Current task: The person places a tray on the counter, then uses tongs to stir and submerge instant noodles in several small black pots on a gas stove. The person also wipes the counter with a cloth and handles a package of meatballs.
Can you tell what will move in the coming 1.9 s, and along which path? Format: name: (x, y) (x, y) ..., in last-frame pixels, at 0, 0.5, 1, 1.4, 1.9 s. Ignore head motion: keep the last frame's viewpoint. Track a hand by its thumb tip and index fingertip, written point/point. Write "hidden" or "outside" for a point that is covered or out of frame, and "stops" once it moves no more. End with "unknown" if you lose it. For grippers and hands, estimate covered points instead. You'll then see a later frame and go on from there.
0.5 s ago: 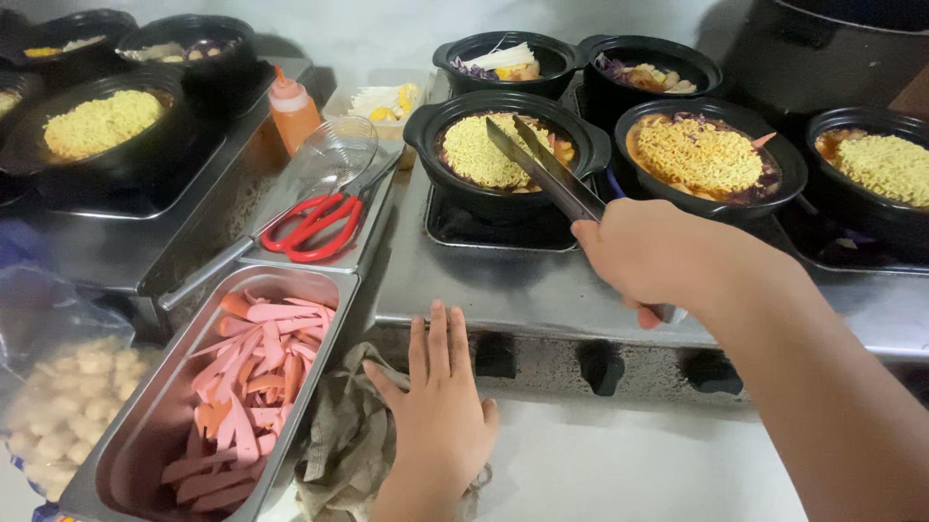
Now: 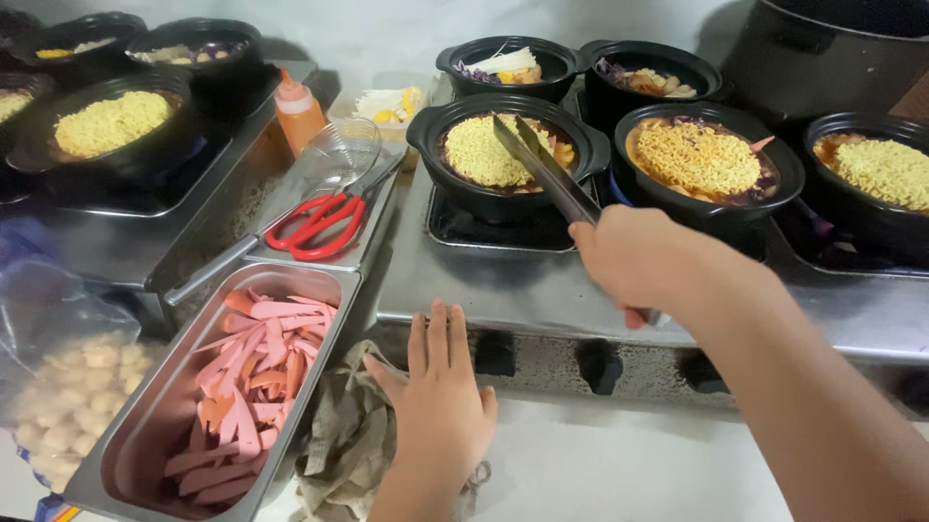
left hand: (483, 392)/(451, 305) (479, 371)/(454, 306) stops

